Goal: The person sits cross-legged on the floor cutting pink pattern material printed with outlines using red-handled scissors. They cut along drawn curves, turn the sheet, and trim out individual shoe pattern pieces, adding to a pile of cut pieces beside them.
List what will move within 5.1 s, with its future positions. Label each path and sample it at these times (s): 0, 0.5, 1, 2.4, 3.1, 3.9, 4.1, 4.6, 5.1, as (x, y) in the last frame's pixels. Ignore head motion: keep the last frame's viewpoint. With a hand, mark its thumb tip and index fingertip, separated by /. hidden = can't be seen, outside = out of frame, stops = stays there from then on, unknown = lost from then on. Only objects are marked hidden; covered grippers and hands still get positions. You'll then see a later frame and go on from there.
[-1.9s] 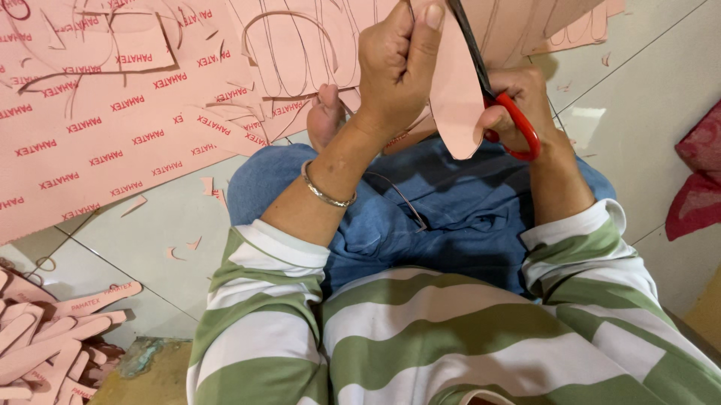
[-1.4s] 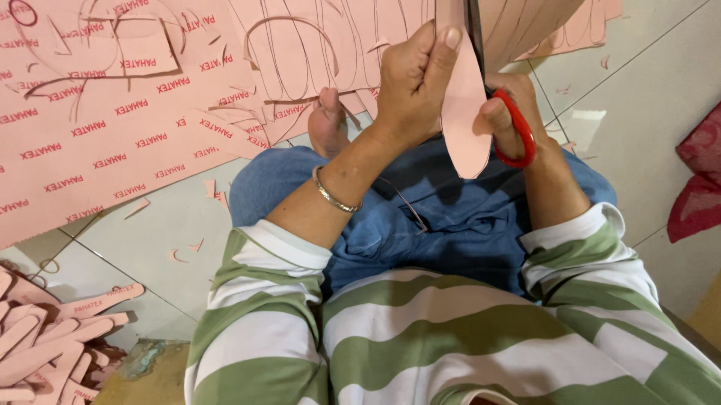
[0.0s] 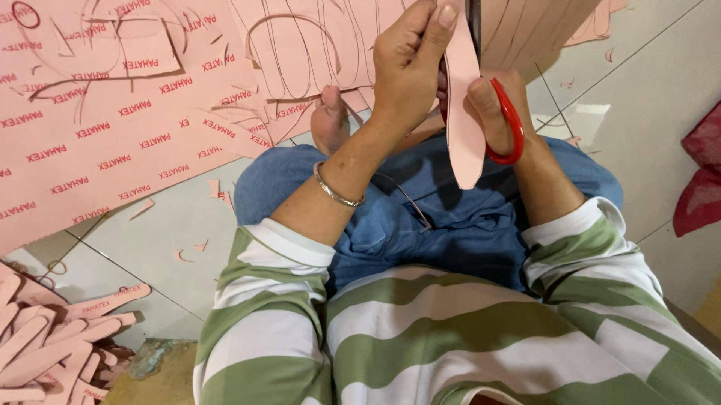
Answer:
red-handled scissors: (487, 81) (466, 90) (459, 99) (471, 57) (497, 25) (456, 53) (456, 57) stops
long rounded pink pattern piece: (463, 90) (443, 94) (433, 97) (444, 74) (407, 7) (404, 57) (410, 65) (412, 75) (423, 86)
pink sheet with drawn outlines: (527, 32) (500, 36) (485, 43) (500, 20) (479, 46) stops
left hand: (447, 12)/(456, 34) outside/(407, 21) outside/(400, 26) outside/(434, 11) outside outside outside/(428, 0) outside/(424, 16) (426, 8)/(431, 31)
right hand: (487, 91)/(454, 91) (457, 99)/(449, 111) (443, 107)/(440, 118) (464, 60)/(458, 85) (458, 62)/(465, 61) (445, 65)/(434, 74) (445, 67)/(430, 67) (442, 69)/(433, 81) (450, 69)/(445, 83)

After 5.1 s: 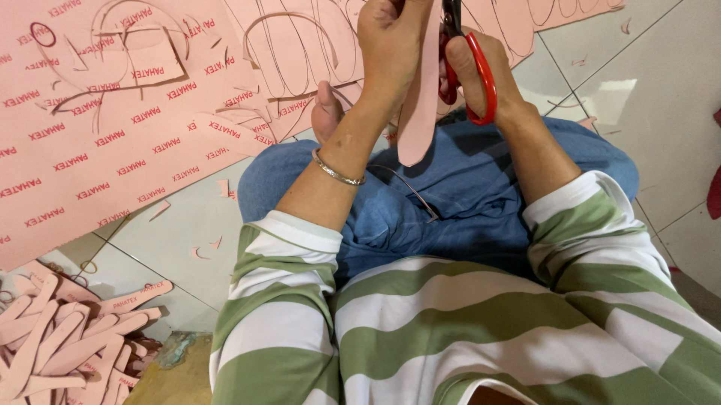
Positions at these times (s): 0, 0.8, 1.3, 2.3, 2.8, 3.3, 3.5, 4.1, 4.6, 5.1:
red-handled scissors: (457, 39) (467, 34) (493, 31) (505, 28) (521, 5) (479, 8) (470, 13) outside outside (503, 1)
long rounded pink pattern piece: (426, 70) (421, 73) (400, 81) (352, 70) outside outside outside outside outside outside
left hand: outside/(431, 11) outside/(436, 8) outside/(433, 19) (447, 42)/(422, 43) unknown
right hand: (452, 49)/(450, 65) (462, 41)/(455, 68) (487, 39)/(492, 70) (470, 41)/(469, 30) (500, 7)/(494, 9) (444, 34)/(441, 36) (436, 41)/(436, 41) outside/(470, 1) outside (479, 7)/(463, 20)

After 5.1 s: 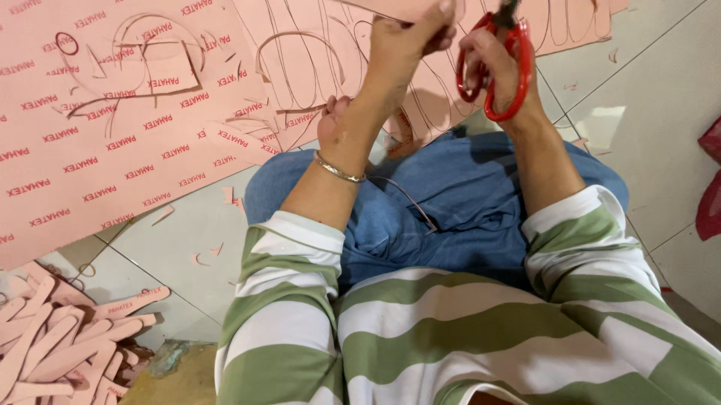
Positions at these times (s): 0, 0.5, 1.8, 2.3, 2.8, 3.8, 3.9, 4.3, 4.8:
red-handled scissors: (501, 32) (463, 55) (470, 62) (478, 64) (488, 68) (483, 74) stops
long rounded pink pattern piece: (389, 7) (312, 14) hidden hidden hidden (445, 40) (446, 41) (432, 38) (429, 39)
left hand: (443, 5)/(448, 13) outside (428, 5)/(433, 6) unknown
right hand: (480, 37)/(465, 47) (462, 72)/(439, 71) (469, 72)/(456, 92) (470, 73)/(470, 97) (475, 80)/(483, 95) (471, 82)/(483, 106) (471, 80)/(482, 105) (471, 80)/(473, 107) (469, 81)/(482, 113)

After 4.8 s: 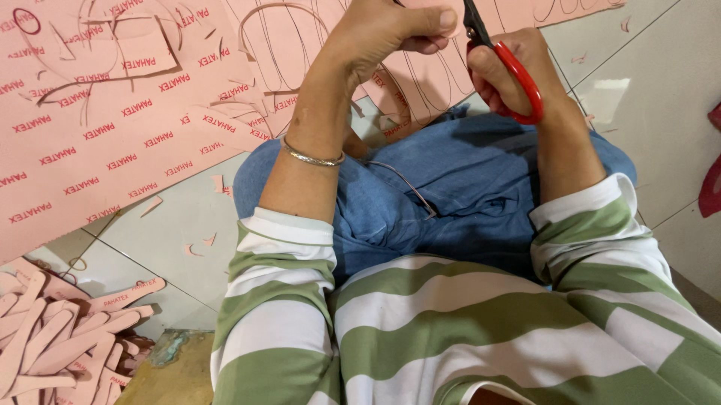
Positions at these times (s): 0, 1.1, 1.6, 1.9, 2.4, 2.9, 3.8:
red-handled scissors: (483, 44) (637, 14) (592, 17) (584, 24) (527, 21) (514, 21) (519, 33)
long rounded pink pattern piece: (428, 3) (511, 10) (474, 9) (495, 29) (453, 36) (455, 39) (418, 82)
left hand: (445, 13)/(444, 16) (451, 54)/(453, 48) (447, 54)/(462, 37) (459, 73)/(467, 66) (458, 4)/(459, 4) stops
right hand: (472, 52)/(486, 87) outside outside outside/(564, 7) (531, 13)/(493, 22) (505, 28)/(488, 39) (538, 58)/(497, 67)

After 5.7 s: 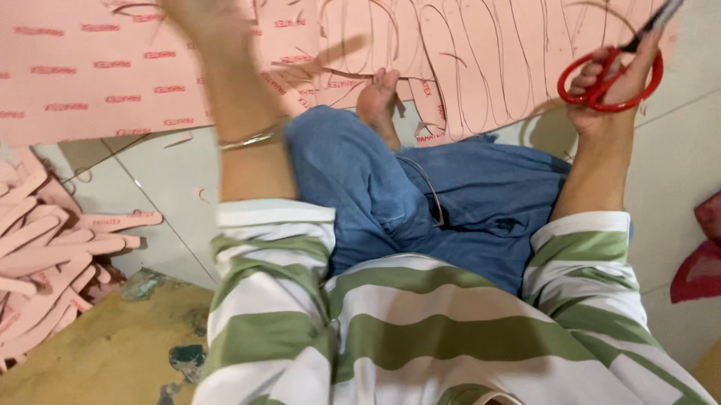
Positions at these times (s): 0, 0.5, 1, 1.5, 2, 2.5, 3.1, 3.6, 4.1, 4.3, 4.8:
red-handled scissors: (627, 52) (626, 46) (621, 55) (619, 55) (619, 38) (674, 55) (681, 64) outside outside (698, 30) (672, 36)
pink sheet with drawn outlines: (490, 56) (490, 56) (490, 56) (558, 38) outside outside (595, 20) (590, 24) outside outside outside
right hand: (669, 31)/(616, 61) (657, 17)/(626, 53) (630, 24)/(603, 45) (634, 28)/(605, 46) (588, 43)/(576, 31) (623, 38)/(636, 27) (672, 58)/(677, 54) outside (694, 13)/(702, 7) (658, 23)/(667, 10) (621, 29)/(633, 17)

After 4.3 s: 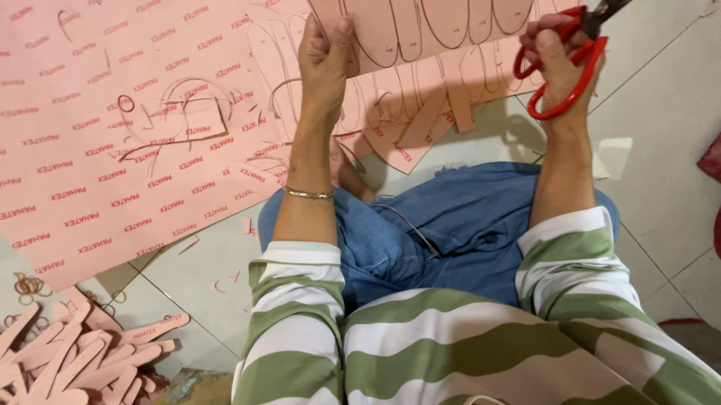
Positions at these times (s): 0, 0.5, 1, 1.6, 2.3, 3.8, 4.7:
red-handled scissors: (584, 30) (561, 43) (619, 66) (580, 69) (568, 83) (571, 92) (595, 91)
pink sheet with drawn outlines: (434, 20) (431, 26) (447, 81) (440, 62) (467, 79) (469, 89) (451, 105)
left hand: (342, 21)/(349, 12) (342, 24)/(347, 12) (358, 65)/(361, 59) (346, 31)/(355, 40) (376, 58)/(386, 68) (391, 69)/(395, 71) (385, 69)/(384, 72)
right hand: (548, 36)/(553, 23) (518, 50)/(524, 39) (596, 34)/(589, 35) (571, 39)/(557, 37) (538, 57)/(531, 52) (527, 58)/(524, 53) (596, 51)/(580, 50)

